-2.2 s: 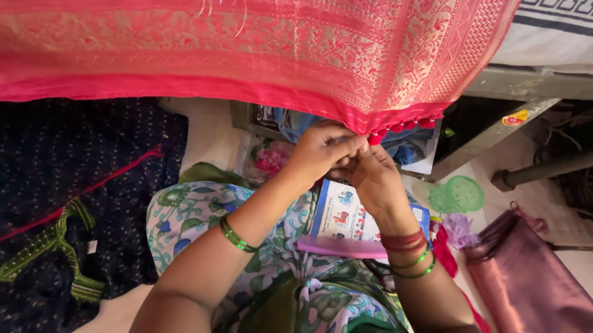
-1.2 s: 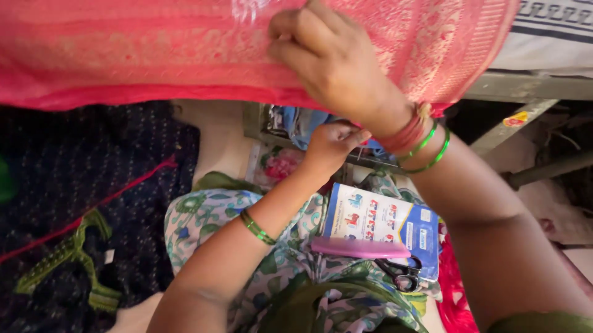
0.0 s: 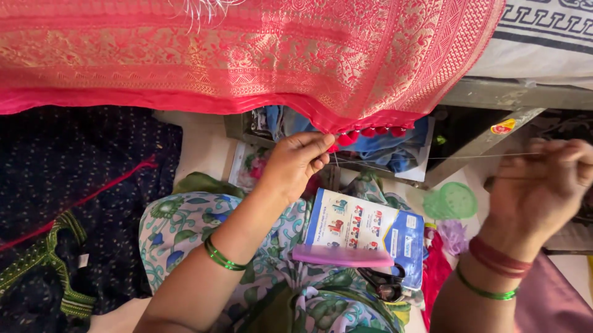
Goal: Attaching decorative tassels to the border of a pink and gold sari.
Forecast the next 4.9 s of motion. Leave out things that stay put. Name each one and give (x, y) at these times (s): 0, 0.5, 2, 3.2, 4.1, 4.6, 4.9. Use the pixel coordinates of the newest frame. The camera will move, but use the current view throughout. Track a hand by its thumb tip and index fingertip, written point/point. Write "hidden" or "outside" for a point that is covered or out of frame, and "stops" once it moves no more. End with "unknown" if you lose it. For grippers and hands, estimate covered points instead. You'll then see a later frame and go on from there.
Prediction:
pink and gold sari: (259, 54) (264, 70) (265, 42) (251, 46) (255, 47) (257, 52) (263, 55)
sewing needle with thread: (519, 154) hidden (329, 182) hidden hidden hidden hidden
left hand: (326, 140)/(329, 140) (333, 142)/(336, 146) (339, 143)/(340, 151) (329, 146)/(329, 144) (330, 144)/(330, 137) (336, 151)/(339, 148) (335, 153)/(337, 149)
right hand: (574, 150)/(568, 157) (404, 155)/(400, 149) (346, 190)/(341, 182) (337, 117)/(340, 108) (334, 130)/(332, 121) (346, 154)/(341, 129) (371, 160)/(358, 151)

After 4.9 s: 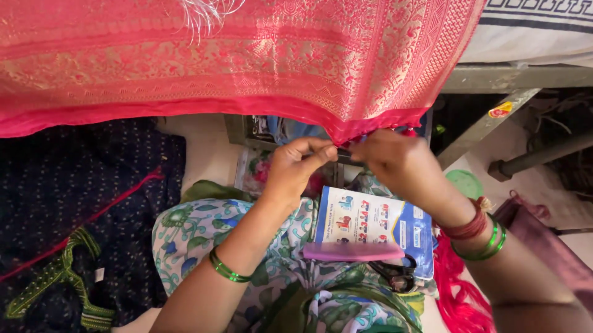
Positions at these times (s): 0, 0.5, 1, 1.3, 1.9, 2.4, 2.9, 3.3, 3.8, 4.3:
pink and gold sari: (250, 57) (243, 51) (245, 45) (256, 51) (258, 80) (256, 65) (255, 60) (259, 61) (253, 67) (258, 71)
sewing needle with thread: hidden hidden hidden hidden (336, 154) (340, 158) (343, 159) (346, 160) (350, 162) (352, 156)
left hand: (331, 152)/(333, 148) (331, 139)/(326, 133) (336, 140)/(334, 136) (341, 147)/(335, 141) (336, 136)/(328, 145) (337, 145)/(331, 143) (342, 151)/(341, 146) (339, 149)/(338, 147) (340, 152)/(338, 150) (345, 167)/(345, 161)
right hand: (367, 157)/(354, 149) (333, 127)/(329, 117) (348, 138)/(351, 131) (353, 142)/(349, 141) (347, 143)/(347, 144) (349, 144)/(347, 145) (353, 160)/(354, 154) (356, 144)/(358, 124) (354, 150)/(354, 142) (360, 131)/(369, 125)

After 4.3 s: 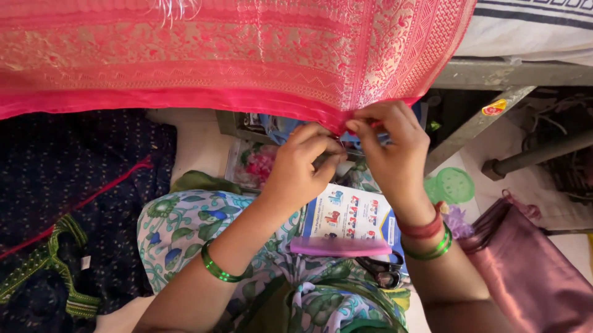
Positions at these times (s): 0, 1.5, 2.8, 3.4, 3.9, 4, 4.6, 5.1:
pink and gold sari: (246, 54) (246, 40) (245, 43) (244, 44) (244, 43) (247, 44) (242, 44) (232, 43)
sewing needle with thread: (344, 146) hidden hidden (359, 131) (351, 136) (355, 130) (349, 142) (334, 149)
left hand: (337, 157)/(336, 151) (321, 116)/(315, 117) (325, 137)/(319, 132) (347, 139)/(341, 135) (343, 138)/(339, 135) (337, 129)/(328, 126) (327, 141)/(322, 138) (334, 150)/(334, 147)
right hand: (352, 120)/(362, 114) (365, 138)/(344, 129) (343, 141)/(335, 119) (377, 126)/(382, 120) (369, 135)/(368, 133) (376, 133)/(376, 131) (360, 144)/(364, 146) (337, 174)/(338, 174)

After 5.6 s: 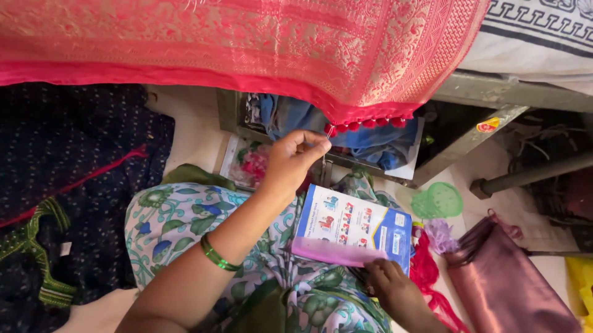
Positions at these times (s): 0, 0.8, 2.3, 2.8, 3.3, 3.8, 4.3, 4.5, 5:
pink and gold sari: (255, 44) (253, 50) (245, 52) (250, 52) (248, 55) (242, 56) (255, 31) stops
sewing needle with thread: (324, 159) (328, 160) hidden hidden (316, 157) (314, 159) (296, 169) (288, 156) (305, 166)
black-handled scissors: (363, 276) (387, 278) (419, 181) (402, 160) (378, 153) (373, 154) (374, 179) (381, 225) (376, 247)
left hand: (328, 147)/(327, 146) (331, 142)/(326, 138) (334, 116)/(331, 119) (325, 135)/(331, 133) (320, 138)/(328, 140) (319, 140)/(325, 140) (300, 149)/(305, 149) (293, 144)/(296, 145) (306, 159)/(309, 162)
right hand: (373, 290)/(370, 273) (412, 297)/(399, 277) (425, 222)/(438, 211) (413, 202)/(431, 176) (390, 195)/(409, 166) (386, 193)/(404, 167) (385, 209)/(399, 196) (394, 251)/(394, 232) (389, 273)/(379, 253)

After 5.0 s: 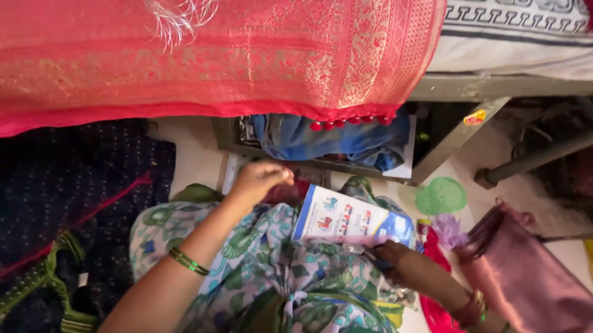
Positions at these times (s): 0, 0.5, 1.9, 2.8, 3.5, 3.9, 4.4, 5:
pink and gold sari: (227, 58) (227, 58) (227, 58) (226, 103) (291, 115) (302, 105) (254, 80) (193, 53)
sewing needle with thread: (286, 182) (304, 189) (283, 192) (310, 174) (490, 255) hidden hidden hidden
black-handled scissors: (369, 252) (374, 267) (374, 267) (374, 267) (374, 267) (374, 267) (374, 267) (357, 259)
left hand: (286, 175)/(290, 178) (300, 179)/(305, 176) (272, 179)/(277, 179) (312, 148)/(309, 130) (323, 148)/(321, 140) (329, 143)/(325, 133) (320, 149)/(322, 139) (193, 267)/(212, 253)
right hand: (387, 276)/(375, 257) (331, 211)/(332, 197) (290, 201)/(286, 208) (317, 187)/(316, 184) (492, 257)/(491, 256) (424, 277)/(423, 278) (453, 211)/(453, 210) (376, 293)/(369, 261)

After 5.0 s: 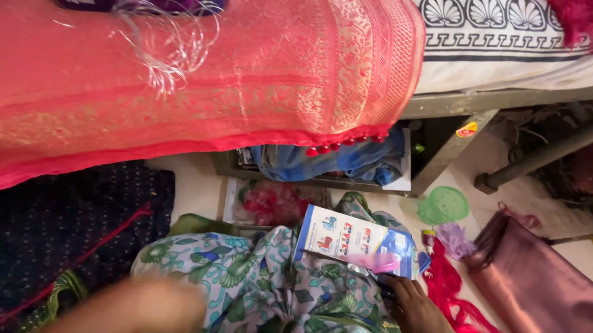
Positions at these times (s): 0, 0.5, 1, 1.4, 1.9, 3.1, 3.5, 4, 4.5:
pink and gold sari: (213, 81) (213, 81) (213, 81) (213, 81) (229, 136) stops
black-handled scissors: (372, 276) (379, 265) (374, 242) (391, 231) (398, 224) (402, 207) (393, 200) (393, 207) (393, 200)
left hand: (210, 286)/(228, 271) (219, 310)/(242, 295) outside (291, 188)/(288, 160) (322, 174)/(324, 164) (314, 176)/(315, 172) (309, 180)/(311, 181) stops
right hand: (393, 311)/(384, 277) (403, 287)/(397, 282) (399, 278)/(396, 264) (412, 267)/(416, 258) (433, 254)/(430, 242) (445, 240)/(444, 222) (433, 229)/(433, 213) (434, 234)/(425, 209) (429, 231)/(425, 210)

